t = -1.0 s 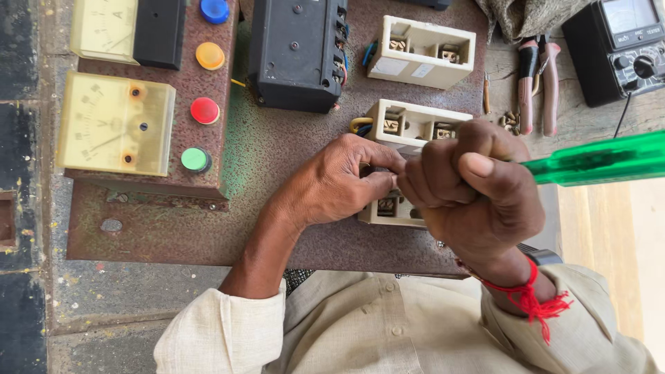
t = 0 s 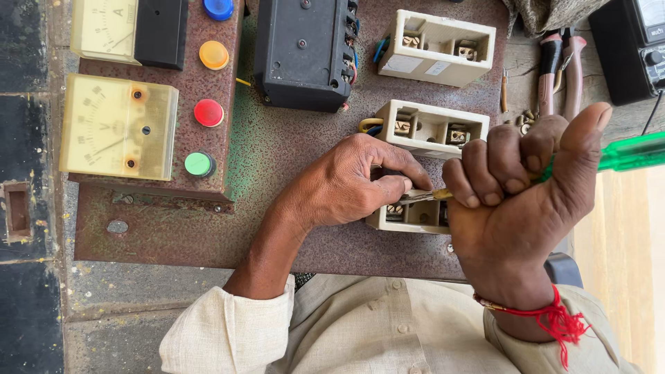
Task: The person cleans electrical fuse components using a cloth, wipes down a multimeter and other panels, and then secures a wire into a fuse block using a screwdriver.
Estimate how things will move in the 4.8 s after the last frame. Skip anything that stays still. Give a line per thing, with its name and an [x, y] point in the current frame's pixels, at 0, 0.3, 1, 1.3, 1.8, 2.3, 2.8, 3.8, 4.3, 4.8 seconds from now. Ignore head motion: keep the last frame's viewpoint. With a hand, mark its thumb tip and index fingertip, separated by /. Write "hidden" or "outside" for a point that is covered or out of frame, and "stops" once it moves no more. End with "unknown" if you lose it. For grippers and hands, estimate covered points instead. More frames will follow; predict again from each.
green-handled screwdriver: [551, 172] [561, 180] [559, 174] [557, 174] [565, 165] [539, 167] [563, 176] [581, 192] [544, 187] [535, 194]
right hand: [624, 127]/[545, 180] [645, 142]/[559, 188] [628, 166]/[543, 176] [628, 158]/[541, 178] outside/[559, 165] [607, 123]/[525, 170] [646, 134]/[557, 173] [651, 155]/[575, 183] [582, 164]/[525, 192] [568, 183]/[519, 202]

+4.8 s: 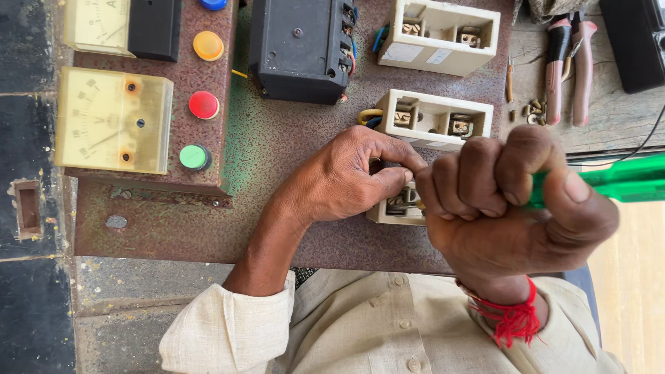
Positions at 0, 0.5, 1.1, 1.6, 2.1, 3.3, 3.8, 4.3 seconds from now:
green-handled screwdriver: [538, 189] [561, 193] [540, 192] [642, 189] [645, 189] [623, 199] [661, 215] [656, 218]
right hand: [573, 177]/[522, 197] [562, 174]/[530, 207] [450, 190]/[475, 214] [650, 152]/[620, 199] [612, 172]/[595, 208] [563, 190]/[567, 213] [656, 187]/[635, 216] [636, 190]/[604, 219]

